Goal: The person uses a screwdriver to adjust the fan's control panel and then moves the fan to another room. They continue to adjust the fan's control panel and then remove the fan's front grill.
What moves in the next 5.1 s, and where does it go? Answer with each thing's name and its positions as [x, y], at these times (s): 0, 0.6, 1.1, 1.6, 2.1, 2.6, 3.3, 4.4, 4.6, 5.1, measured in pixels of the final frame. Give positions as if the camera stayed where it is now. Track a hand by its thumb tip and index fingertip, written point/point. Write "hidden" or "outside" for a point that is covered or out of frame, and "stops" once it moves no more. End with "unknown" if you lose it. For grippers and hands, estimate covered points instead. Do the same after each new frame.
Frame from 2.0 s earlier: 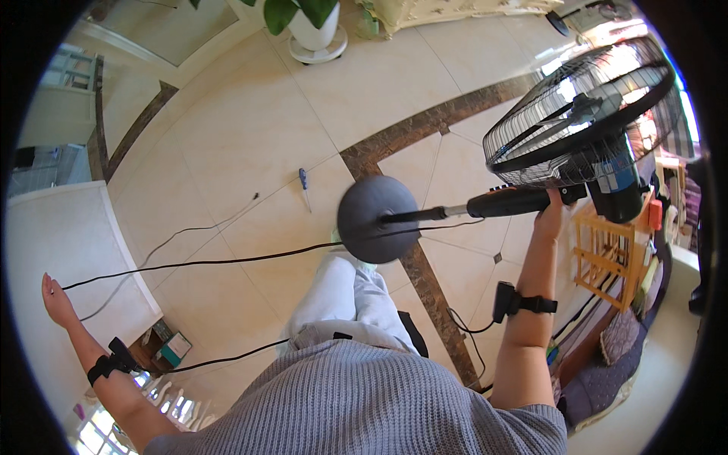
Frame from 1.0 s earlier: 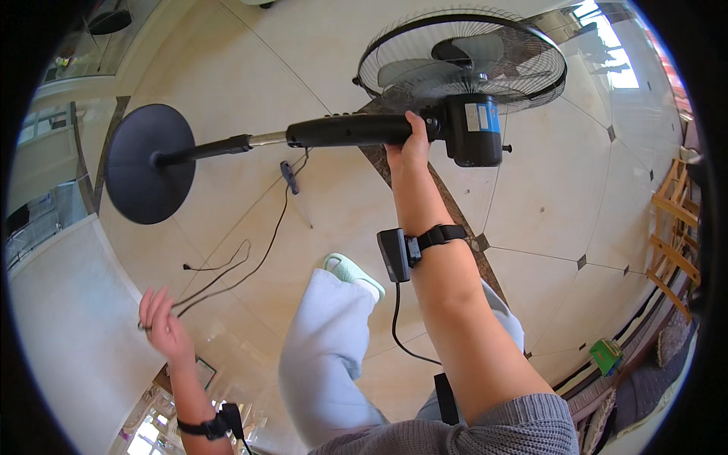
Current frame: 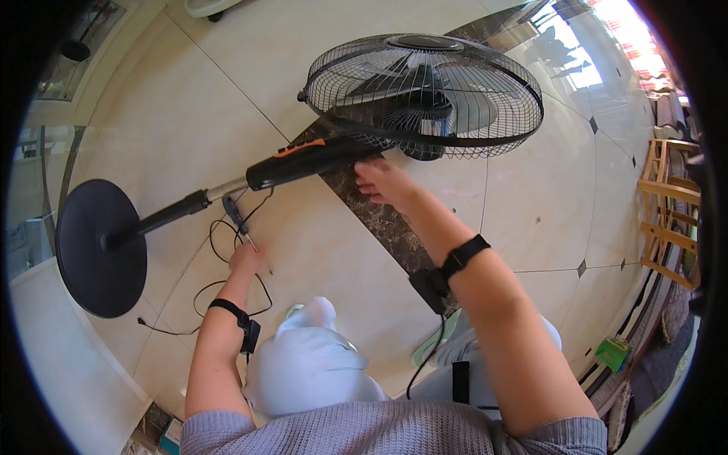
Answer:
black pedestal fan: [381, 125] [385, 122] [387, 117] [381, 120] [377, 130] [383, 132] [342, 158] [378, 134] [391, 127] [396, 149]
blue-handled screwdriver: [242, 229] [367, 256] [575, 112] [516, 96] [528, 116] hidden hidden [502, 100] [514, 95] [510, 188]
left hand: [265, 252]/[258, 257] [320, 264]/[322, 256] [253, 200]/[247, 162] outside [277, 153]/[260, 146] outside [396, 426]/[384, 417] [533, 429]/[533, 408] [407, 170]/[401, 160] [309, 209]/[304, 179]
right hand: [356, 168]/[359, 172] [391, 273]/[381, 252] [540, 127]/[548, 141] [505, 121]/[513, 123] [512, 139]/[518, 133] [521, 129]/[527, 129] [509, 125]/[513, 122] [507, 133]/[515, 127] [507, 135]/[514, 120] [495, 210]/[502, 202]

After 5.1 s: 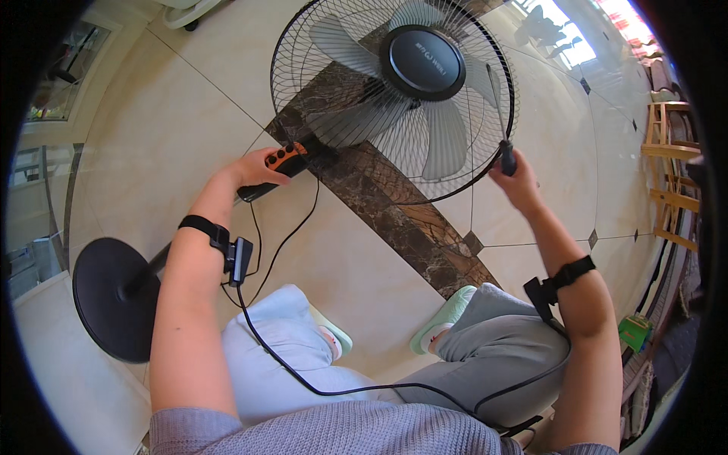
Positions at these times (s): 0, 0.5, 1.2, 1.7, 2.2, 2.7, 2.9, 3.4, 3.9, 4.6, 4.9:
black pedestal fan: [370, 111] [298, 103] [288, 102] [287, 103] [285, 103] [286, 99] [286, 99] [286, 99] [281, 93] stops
blue-handled screwdriver: [505, 140] [428, 80] [315, 212] [306, 204] [306, 199] [299, 195] [295, 198] [292, 191] stops
left hand: [286, 183]/[284, 156] [254, 194]/[234, 174] [233, 156]/[244, 163] [234, 147]/[247, 157] [234, 149]/[245, 157] [261, 163]/[264, 171] [261, 166]/[264, 172] [249, 158]/[249, 162] [229, 146]/[235, 152] stops
right hand: [490, 165]/[498, 157] [426, 96]/[426, 89] [330, 234]/[329, 218] [318, 225]/[320, 208] [319, 211]/[319, 208] [311, 210]/[312, 200] [310, 220]/[310, 212] [310, 208]/[310, 198] stops

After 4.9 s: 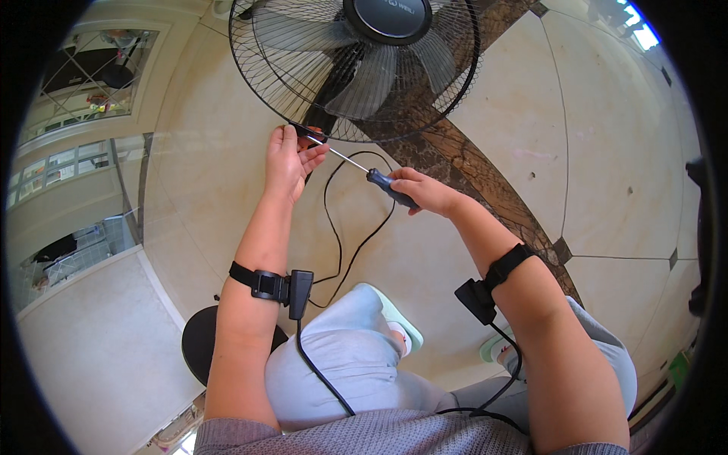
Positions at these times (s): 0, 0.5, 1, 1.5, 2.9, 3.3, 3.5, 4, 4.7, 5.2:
blue-handled screwdriver: [370, 173] [373, 169] [374, 167] [370, 169] [377, 161] [377, 167] [377, 167] [378, 159] stops
left hand: [289, 125]/[301, 130] [297, 126]/[303, 131] [317, 131]/[319, 137] [324, 136]/[326, 144] [297, 122]/[307, 129] [296, 124]/[306, 130] [298, 124]/[309, 131] [297, 120]/[307, 125] [294, 120]/[304, 127] [323, 132]/[319, 135]
right hand: [391, 190]/[394, 183] [398, 181]/[394, 179] [392, 192]/[390, 173] [398, 190]/[394, 181] [395, 185]/[398, 171] [396, 188]/[398, 178] [395, 188]/[398, 172] [394, 182]/[399, 163] [422, 163]/[415, 166] [419, 159]/[417, 158]

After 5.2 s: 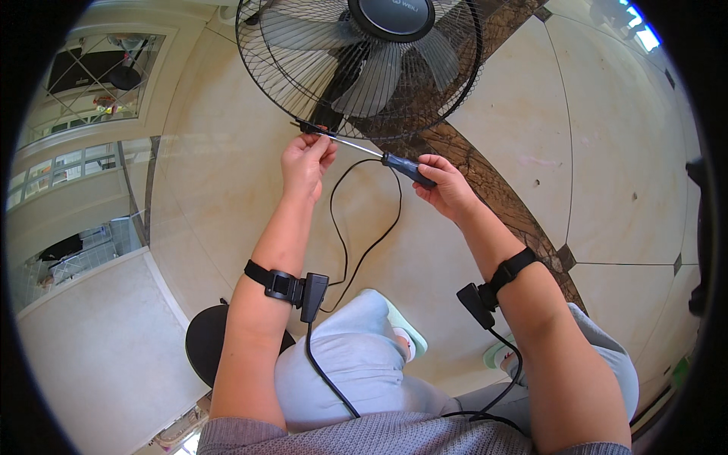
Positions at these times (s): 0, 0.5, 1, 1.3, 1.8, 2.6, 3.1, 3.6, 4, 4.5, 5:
right hand: [423, 162]/[421, 161] [406, 180]/[404, 189] [406, 173]/[405, 168] [404, 184]/[403, 173] [406, 184]/[404, 171] [402, 188]/[402, 173] [400, 187]/[398, 167] [401, 181]/[401, 170] [399, 180]/[401, 169] [403, 172]/[403, 167] [408, 164]/[409, 163]

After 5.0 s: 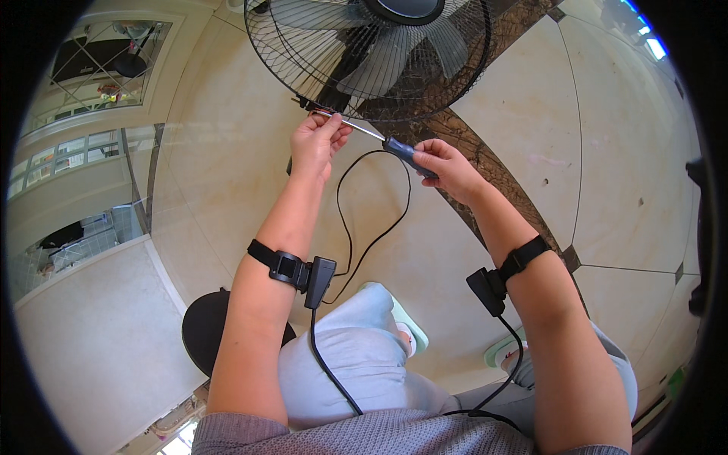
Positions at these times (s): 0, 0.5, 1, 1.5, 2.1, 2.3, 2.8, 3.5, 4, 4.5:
blue-handled screwdriver: [384, 141] [379, 142] [376, 142] [372, 141] [368, 136] [368, 135] [368, 137] [363, 139] stops
right hand: [418, 154]/[418, 153] [411, 175]/[417, 161] [410, 169]/[411, 158] [408, 165]/[406, 163] [405, 160]/[402, 155] [404, 159]/[402, 153] [403, 164]/[402, 153] [391, 167]/[390, 154] [394, 169]/[397, 159] [396, 159]/[394, 157]

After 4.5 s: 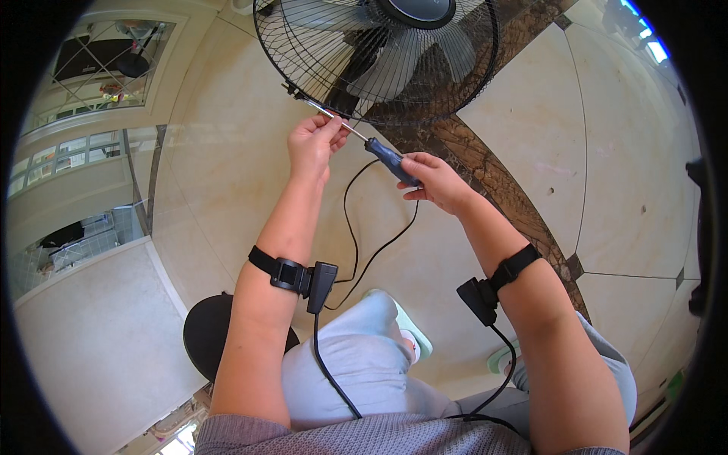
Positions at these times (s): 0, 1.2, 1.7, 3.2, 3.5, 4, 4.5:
right hand: [402, 164]/[400, 162] [398, 167]/[392, 164] [398, 168]/[396, 159] [395, 168]/[394, 169] [397, 166]/[392, 164] [399, 162]/[393, 163] [387, 176]/[383, 171]

